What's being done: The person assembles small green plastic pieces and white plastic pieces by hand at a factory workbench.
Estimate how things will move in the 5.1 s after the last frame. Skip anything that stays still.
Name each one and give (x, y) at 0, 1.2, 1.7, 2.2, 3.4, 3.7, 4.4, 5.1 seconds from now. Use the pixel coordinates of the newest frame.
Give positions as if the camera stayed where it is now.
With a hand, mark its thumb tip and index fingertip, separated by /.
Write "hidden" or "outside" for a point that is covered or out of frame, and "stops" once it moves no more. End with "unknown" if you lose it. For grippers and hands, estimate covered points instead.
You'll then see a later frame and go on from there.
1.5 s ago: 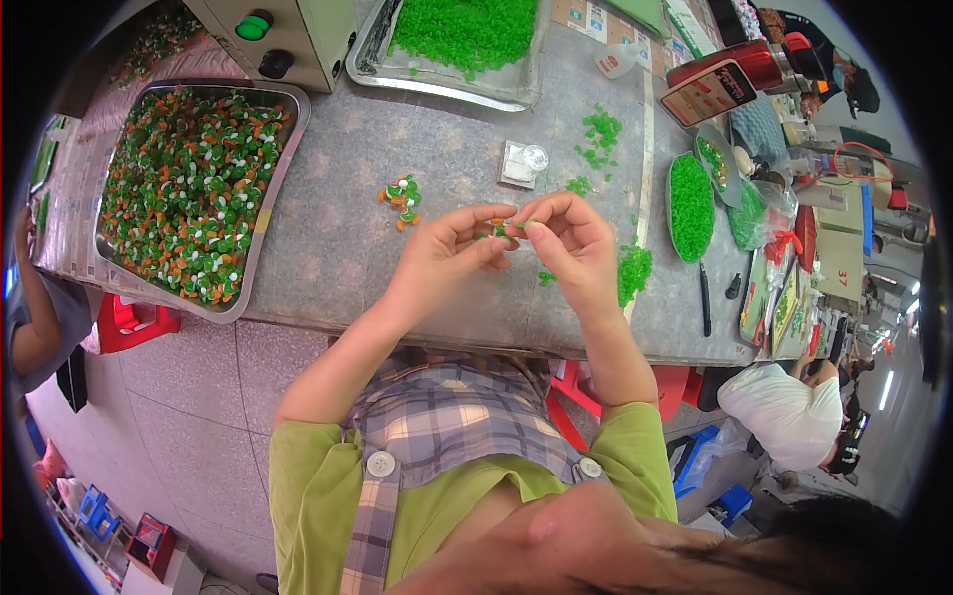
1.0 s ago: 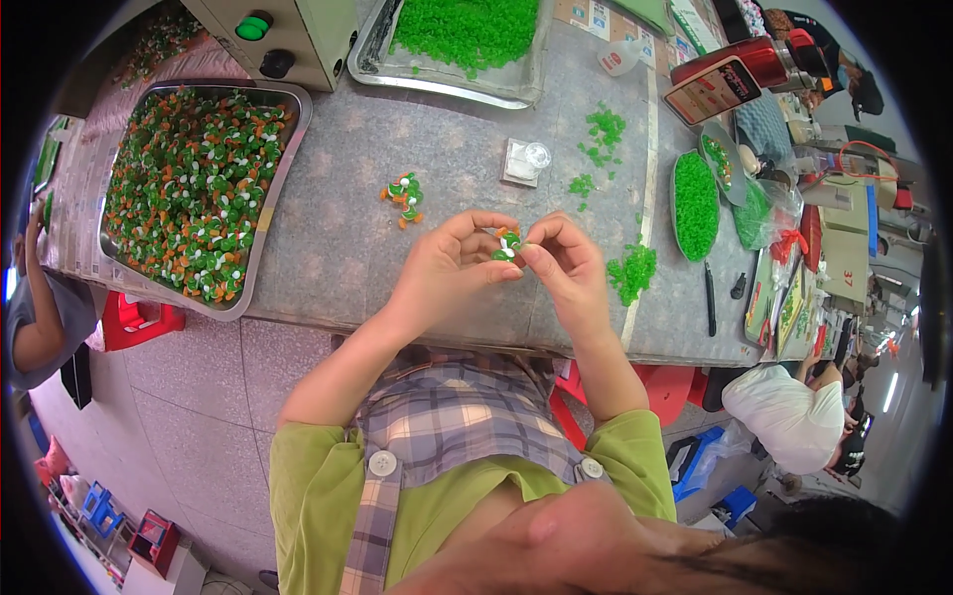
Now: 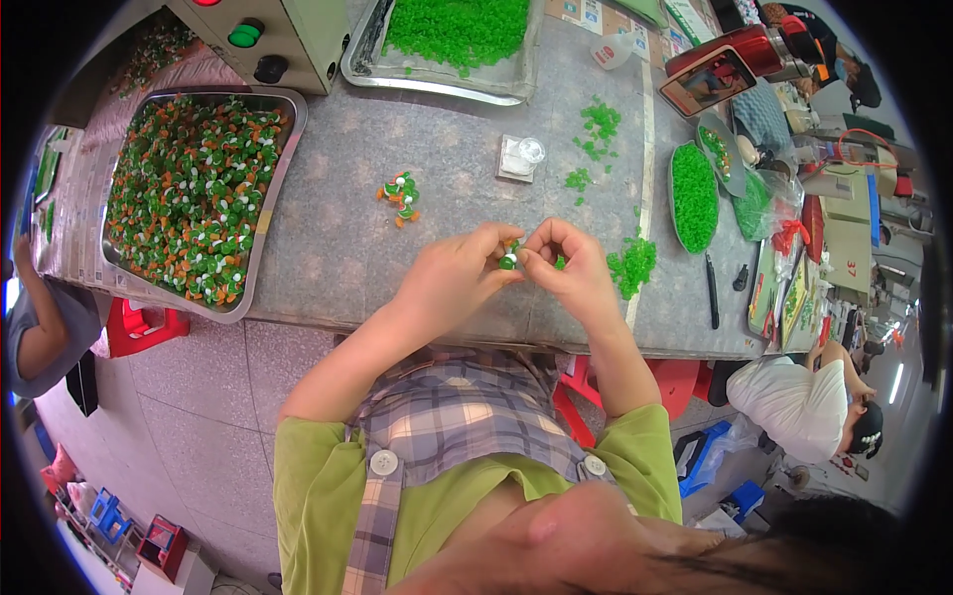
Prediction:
green, white and orange toy figurine: hidden (483, 224) (465, 228) stops
left hand: (518, 277)/(514, 235) (474, 215)/(486, 207) (461, 220)/(468, 205) (463, 232)/(467, 221) stops
right hand: (522, 258)/(531, 255) (583, 221)/(579, 209) (645, 163)/(648, 160) (747, 89)/(736, 84) (698, 110)/(701, 108) (678, 112)/(696, 104) (675, 111)/(692, 106) (673, 104)/(691, 107)

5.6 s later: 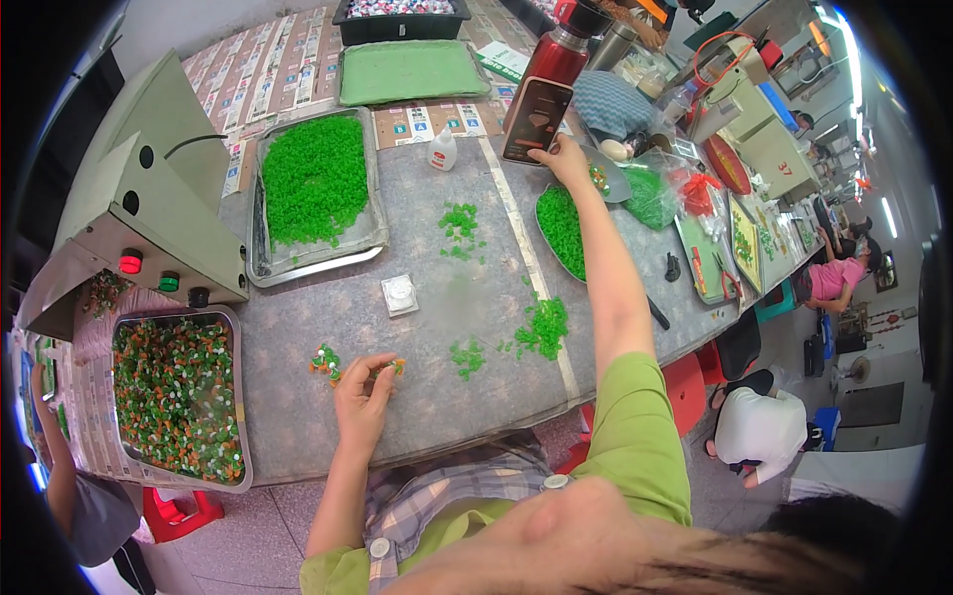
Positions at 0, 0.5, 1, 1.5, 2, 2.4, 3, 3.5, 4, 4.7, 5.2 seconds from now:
green, white and orange toy figurine: (396, 367) (396, 367) (398, 367) (383, 359) (396, 374) (400, 377) (446, 383) (429, 382) (417, 379) (372, 368) (381, 367)
left hand: (390, 368)/(392, 358) (391, 368)/(392, 357) (391, 370)/(391, 359) (384, 364)/(386, 346) (393, 369)/(400, 357) (398, 371)/(404, 363) (443, 368)/(452, 370) (432, 375)/(434, 372) (420, 374)/(421, 362) (381, 367)/(384, 345) (400, 376)/(391, 335)
right hand: (529, 154)/(549, 144) (526, 150)/(548, 139) (526, 147)/(546, 140) (545, 210)/(547, 204) (481, 300)/(479, 292) (488, 332)/(488, 324) (454, 359)/(459, 350) (445, 365)/(444, 361) (442, 336)/(444, 330) (430, 278)/(435, 272) (430, 319)/(433, 309)

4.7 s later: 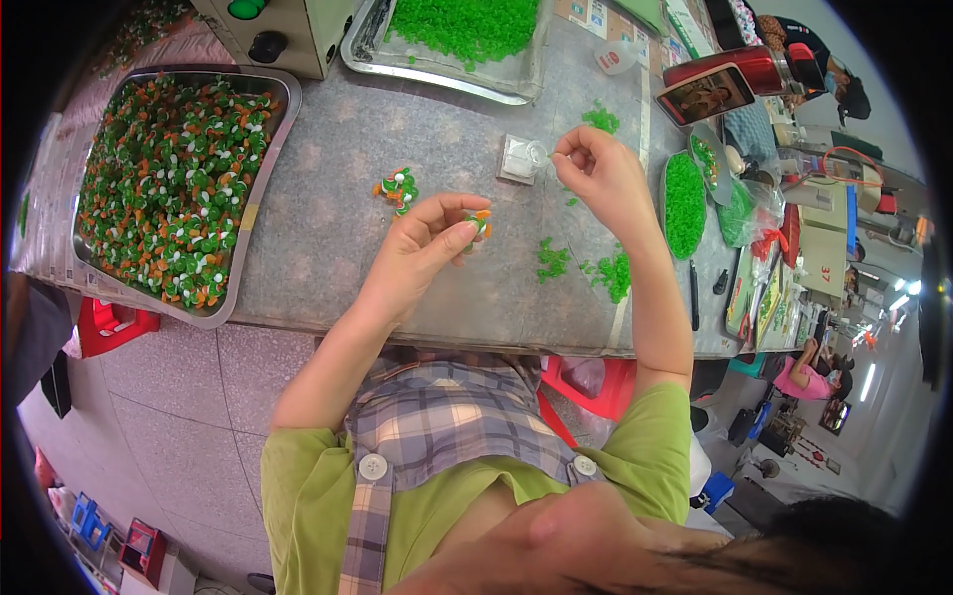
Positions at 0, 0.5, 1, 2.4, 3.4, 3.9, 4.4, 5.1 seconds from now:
green, white and orange toy figurine: (476, 225) (493, 230) (503, 243) (503, 247) (472, 247) hidden hidden hidden
green, white and orange toy figurine: (392, 184) (392, 184) (392, 184) (392, 184) (443, 204) (512, 255) stops
left hand: (474, 227)/(484, 203) (497, 248)/(498, 196) (509, 267)/(505, 212) (505, 272)/(506, 224) (460, 220)/(457, 192) (509, 259)/(510, 230) (511, 267)/(505, 226) (516, 278)/(506, 235)
right hand: (561, 162)/(565, 158) (558, 204)/(564, 196) (522, 251)/(528, 242) (545, 246)/(547, 241) (528, 274)/(527, 267) (553, 255)/(553, 246) (529, 256)/(528, 248) (520, 256)/(522, 251)

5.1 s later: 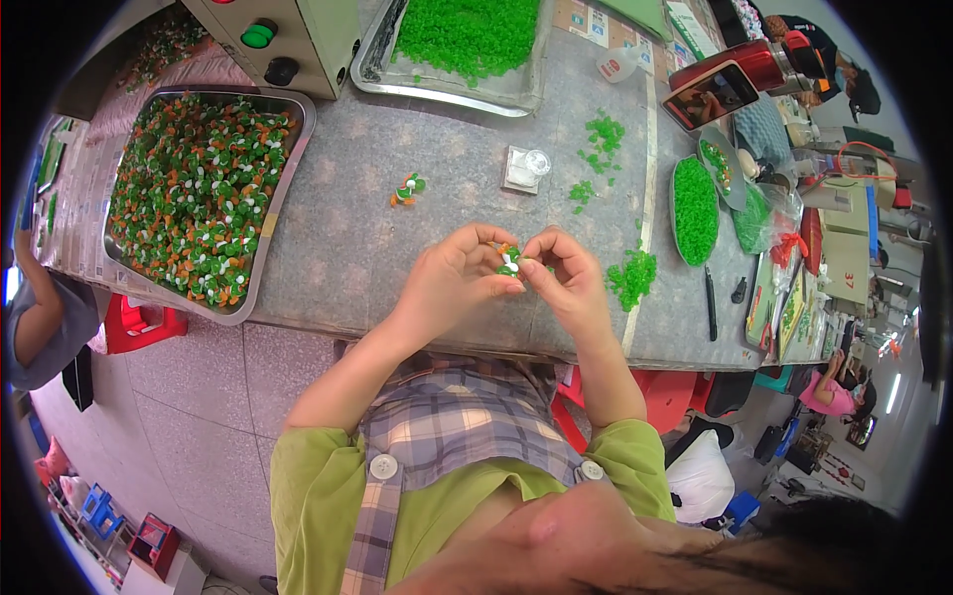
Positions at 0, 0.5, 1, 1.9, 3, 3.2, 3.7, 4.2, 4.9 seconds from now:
green, white and orange toy figurine: (508, 260) (511, 265) (515, 268) (516, 288) hidden hidden (493, 227) (473, 213) (494, 229)
left hand: (519, 284)/(509, 244) (517, 286)/(510, 241) (521, 288)/(514, 247) (516, 301)/(521, 233) (505, 259)/(511, 246) (505, 267)/(510, 256) (490, 232)/(497, 207) (474, 215)/(479, 197) (502, 255)/(493, 198)
right hand: (523, 263)/(526, 259) (528, 266)/(532, 262) (531, 271)/(540, 263) (531, 274)/(531, 262) (539, 262)/(538, 255) (531, 268)/(536, 261) (560, 205)/(560, 206) (560, 169)/(560, 176) (530, 232)/(532, 227)

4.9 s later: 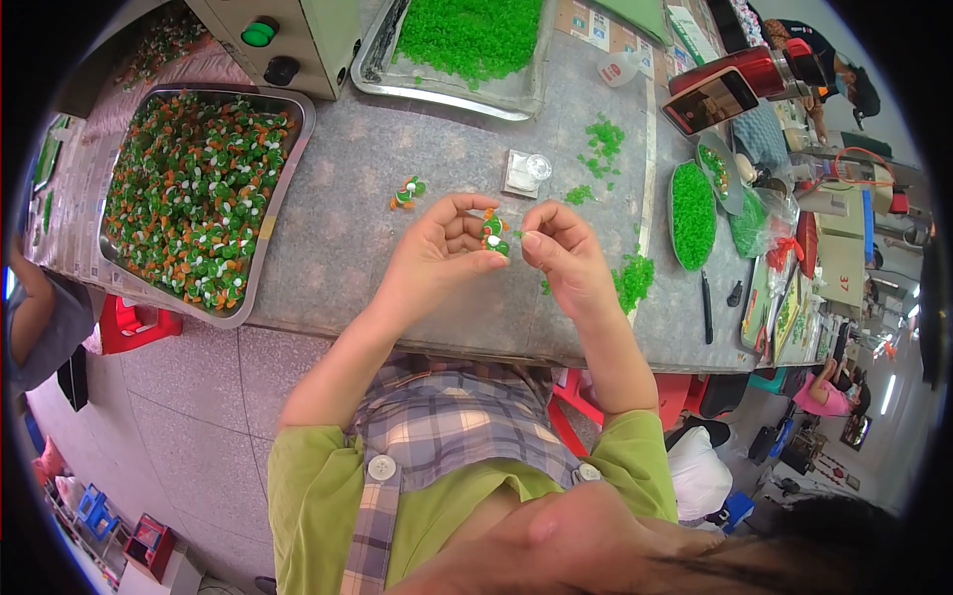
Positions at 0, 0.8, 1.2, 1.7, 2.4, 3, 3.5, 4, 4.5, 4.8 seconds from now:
green, white and orange toy figurine: (483, 255) (483, 255) (483, 255) (483, 255) (484, 255) (482, 240) (480, 226) (488, 224) (502, 236) (506, 239)
green, white and orange toy figurine: (494, 234) (502, 245) (409, 187) hidden hidden hidden hidden hidden hidden hidden
left hand: (502, 260)/(494, 202) (514, 267)/(500, 214) (418, 208)/(401, 160) (215, 151)/(181, 127) (491, 266)/(489, 247) (511, 266)/(511, 260) (495, 239)/(500, 218) (492, 247)/(494, 196) (508, 261)/(502, 209) (514, 263)/(503, 211)
right hand: (531, 236)/(533, 231) (525, 243)/(526, 243) (584, 222)/(584, 214) (562, 243)/(564, 236) (563, 221)/(565, 219) (531, 259)/(529, 257) (569, 182)/(565, 185) (563, 170)/(562, 177) (529, 241)/(528, 237) (525, 242)/(525, 240)

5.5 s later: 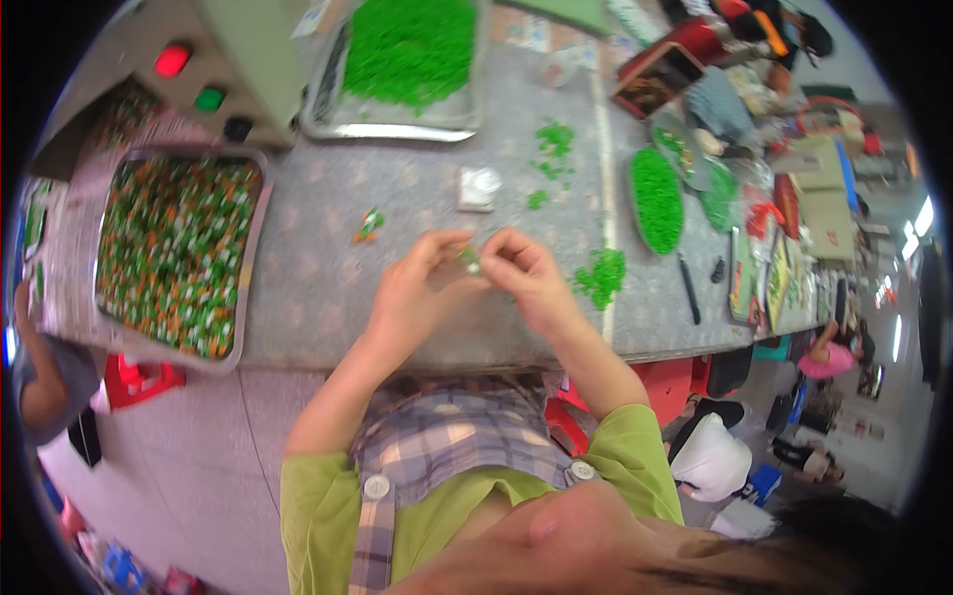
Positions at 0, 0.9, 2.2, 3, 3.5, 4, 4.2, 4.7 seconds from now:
green, white and orange toy figurine: (471, 260) (418, 260) (419, 258) (423, 258) (425, 258) (426, 258) (427, 258) hidden
left hand: (478, 282)/(462, 235) (433, 277)/(423, 239) (433, 275)/(423, 237) unknown
right hand: (486, 261)/(485, 260) (687, 76)/(675, 78) (658, 83)/(655, 88) (635, 78)/(672, 95) (617, 74)/(677, 97) (617, 64)/(688, 95) stops

